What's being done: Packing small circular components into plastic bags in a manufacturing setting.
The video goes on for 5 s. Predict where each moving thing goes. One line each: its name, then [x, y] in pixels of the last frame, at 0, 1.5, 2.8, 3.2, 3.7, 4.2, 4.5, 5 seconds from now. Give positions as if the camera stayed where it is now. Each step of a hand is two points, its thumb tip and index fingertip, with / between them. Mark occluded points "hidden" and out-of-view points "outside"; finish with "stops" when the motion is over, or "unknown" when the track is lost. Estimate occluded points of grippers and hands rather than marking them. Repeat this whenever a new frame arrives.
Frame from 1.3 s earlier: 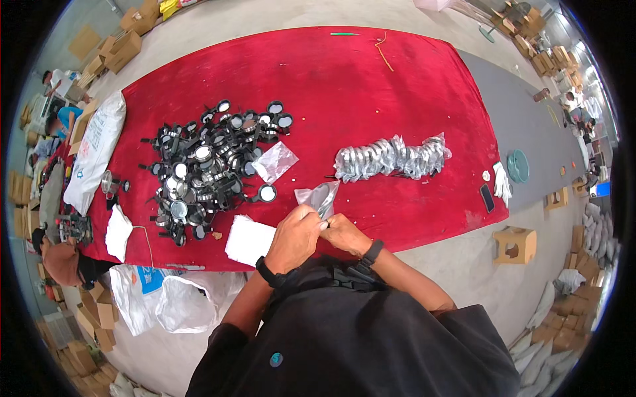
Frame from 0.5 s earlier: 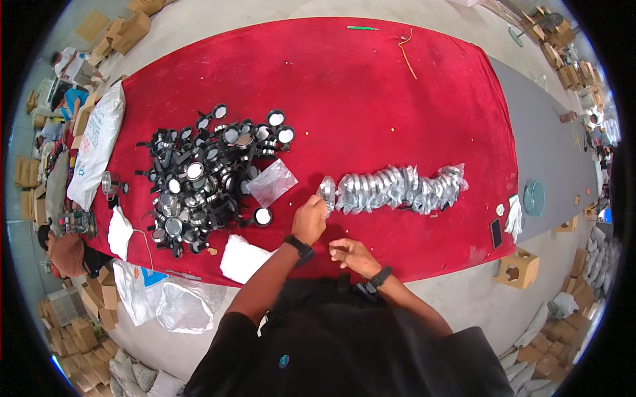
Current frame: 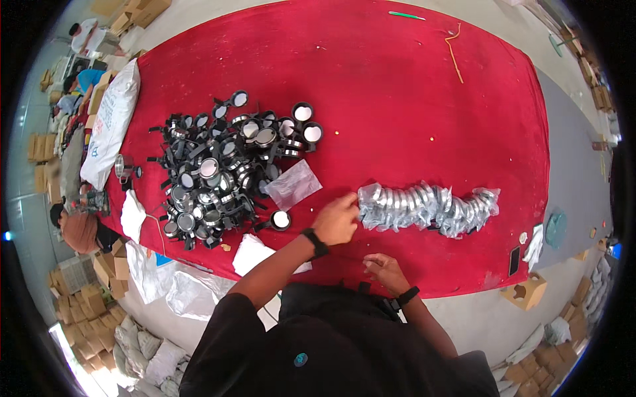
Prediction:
round metal lid with black handle: [312, 133] [318, 131] [324, 263] [338, 280] [371, 274] [374, 273] [389, 280] [340, 280]
small clear plastic bag: [293, 185] [250, 261] [284, 277] [289, 288] [311, 274] [308, 269] [294, 265] [311, 295]
left hand: [355, 224]/[358, 213] [235, 264]/[232, 266] [237, 260]/[253, 268] [257, 309]/[267, 278] [265, 287]/[312, 288] [297, 280]/[310, 277] [277, 288]/[284, 284] [305, 307]/[305, 305]
right hand: [368, 263]/[365, 260] [314, 150]/[322, 143] [299, 295]/[306, 296] [309, 310]/[317, 311] [317, 301]/[325, 305] [324, 302]/[332, 304] [355, 290]/[355, 299] [308, 315]/[310, 310]

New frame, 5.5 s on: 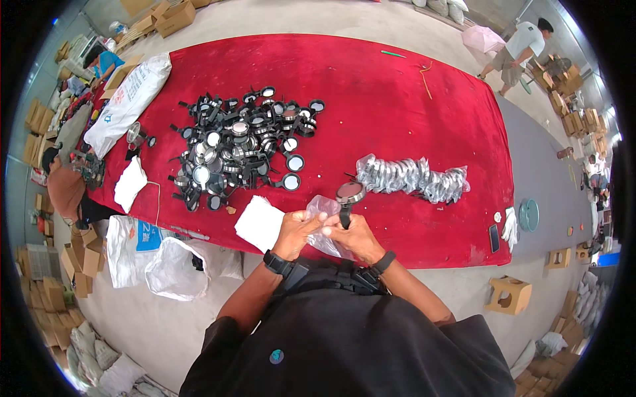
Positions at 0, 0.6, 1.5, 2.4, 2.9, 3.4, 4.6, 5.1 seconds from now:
round metal lid with black handle: [350, 193] [367, 188] [333, 208] [342, 194] [343, 187] [339, 168] [362, 173] [362, 173]
small clear plastic bag: [326, 223] [328, 220] [330, 201] [341, 190] [343, 187] [338, 166] [361, 170] [361, 170]
round metal lid with black handle: hidden hidden hidden hidden hidden hidden [306, 131] [306, 149]
left hand: [322, 215]/[323, 218] [313, 219]/[306, 227] [331, 210]/[326, 215] [333, 213]/[330, 213] [341, 204]/[334, 200] [337, 190]/[332, 183] [295, 137]/[288, 135] [283, 139]/[284, 143]
right hand: [326, 226]/[327, 230] [356, 208]/[356, 220] [336, 226]/[345, 237] [338, 213]/[335, 215] [335, 214]/[332, 221] [344, 225]/[343, 218] [370, 225]/[368, 223] [362, 230]/[360, 227]

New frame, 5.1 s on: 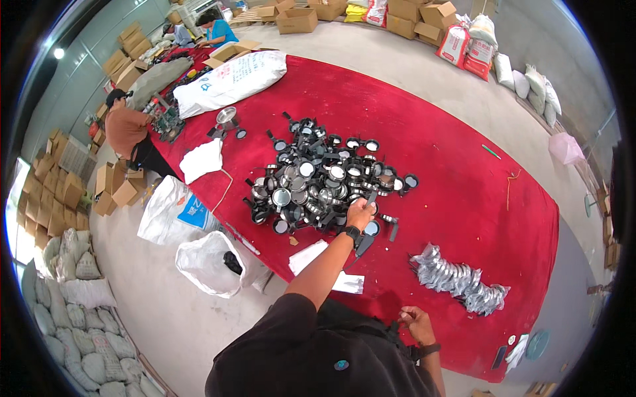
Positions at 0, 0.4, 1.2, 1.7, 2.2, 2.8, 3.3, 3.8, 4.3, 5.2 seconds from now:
round metal lid with black handle: [372, 199] [406, 266] [396, 298] [405, 293] [390, 261] [405, 248] [407, 249] [387, 246] [405, 252] [387, 248]
small clear plastic bag: hidden hidden [348, 281] [356, 269] [364, 263] [367, 258] [368, 261] [361, 249] [358, 256] [354, 258]
round metal lid with black handle: [390, 220] [408, 224] stops
left hand: [375, 203]/[373, 206] [390, 285]/[387, 288] [340, 286]/[340, 270] [344, 269]/[340, 270] [351, 262]/[357, 256] [346, 254]/[342, 253] [346, 254]/[348, 254] [365, 265]/[369, 260] [342, 246]/[352, 248] [319, 247]/[325, 252]
right hand: [403, 314]/[402, 310] [409, 277]/[387, 275] [389, 315]/[378, 318] [402, 308]/[388, 311] [376, 280]/[364, 273] [380, 273]/[383, 272] [384, 276]/[388, 277] [363, 276]/[364, 272] [393, 270]/[384, 265] [367, 269]/[371, 269]

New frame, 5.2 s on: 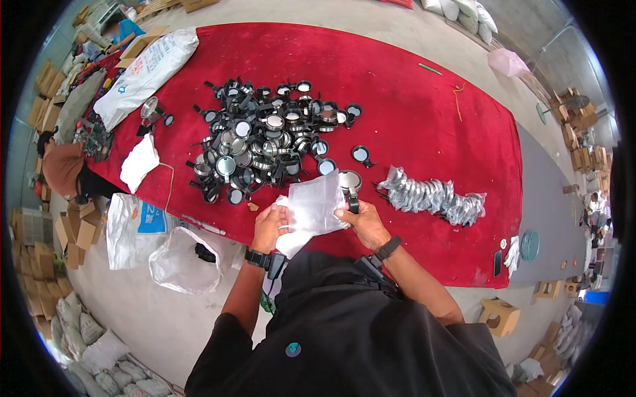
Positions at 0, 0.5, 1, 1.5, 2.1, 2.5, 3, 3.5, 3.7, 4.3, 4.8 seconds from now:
round metal lid with black handle: [349, 182] [369, 179] [373, 183] [389, 184] [369, 220] [375, 204] [380, 189] [384, 171] [384, 177] [391, 179] [391, 179]
small clear plastic bag: [318, 203] [341, 202] [357, 206] [351, 206] [366, 209] [374, 205] [379, 194] [383, 169] [381, 176] [390, 176] [390, 176]
round metal lid with black handle: [361, 154] [361, 154] [361, 154] [361, 154] [361, 154] [361, 154] [361, 154] [361, 154] [361, 154] [357, 147] [399, 207]
small clear plastic bag: [298, 206] [297, 202] [293, 203] [286, 201] stops
left hand: [278, 206]/[286, 208] [284, 208]/[287, 211] [291, 205]/[279, 194] [333, 209]/[331, 214] [363, 212]/[358, 211] [373, 231]/[369, 230] [380, 215]/[374, 211] [377, 183]/[380, 182] [375, 190]/[378, 189] [369, 158]/[363, 157] [380, 226]/[383, 225]
right hand: [336, 210]/[340, 209] [354, 205]/[356, 206] [356, 211]/[362, 213] [368, 202]/[371, 206] [372, 238]/[375, 249] [367, 225]/[367, 222] [363, 232]/[366, 224] [392, 237]/[391, 231] [392, 235]/[392, 230] [401, 238]/[399, 235] [387, 205]/[368, 208]

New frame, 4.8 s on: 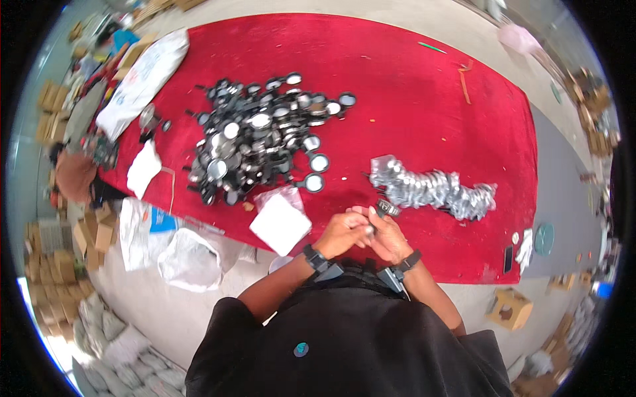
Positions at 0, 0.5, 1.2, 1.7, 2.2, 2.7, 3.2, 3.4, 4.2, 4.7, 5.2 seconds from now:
round metal lid with black handle: [388, 208] [361, 209] [379, 207] [374, 203] [394, 201] [379, 206] [402, 220] [418, 212] [364, 223] [365, 208] [367, 159]
small clear plastic bag: [278, 200] [280, 203] [280, 201] [318, 220] [332, 225] [347, 233] [347, 230] [347, 228] [362, 221] [365, 206] [365, 158]
left hand: [368, 228]/[371, 227] [271, 220]/[263, 215] [269, 197]/[278, 195] [272, 197]/[295, 186] [297, 210]/[285, 203] [335, 235]/[340, 237] [329, 229]/[329, 236] [320, 224]/[318, 228] [353, 253]/[351, 253] [357, 234]/[348, 232] [358, 181]/[357, 179]
right hand: [373, 208]/[354, 210] [342, 240]/[341, 234] [351, 232]/[350, 225] [379, 216]/[348, 218] [346, 234]/[355, 239] [334, 244]/[343, 249] [365, 228]/[370, 237] [378, 225]/[382, 241] [353, 242]/[353, 241] [352, 238]/[356, 237] [368, 227]/[370, 219]

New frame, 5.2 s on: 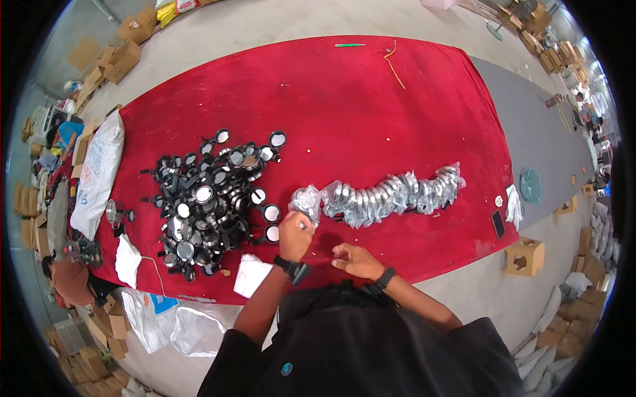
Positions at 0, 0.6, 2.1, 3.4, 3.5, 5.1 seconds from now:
round metal lid with black handle: [306, 201] [331, 197] stops
small clear plastic bag: [305, 200] [328, 196] stops
round metal lid with black handle: [271, 213] [271, 213] [326, 269] [311, 230] [306, 228] [283, 235]
small clear plastic bag: hidden hidden hidden [241, 271] [241, 271] [252, 287]
left hand: [308, 223]/[306, 222] [303, 215]/[299, 212] [276, 289]/[263, 281] [245, 286]/[242, 288] [245, 285]/[242, 288] [234, 290]/[227, 285]
right hand: [334, 262]/[335, 252] [353, 257]/[352, 254] [332, 302]/[336, 303] [308, 283]/[312, 279] [301, 283]/[304, 277] [278, 282]/[282, 282]

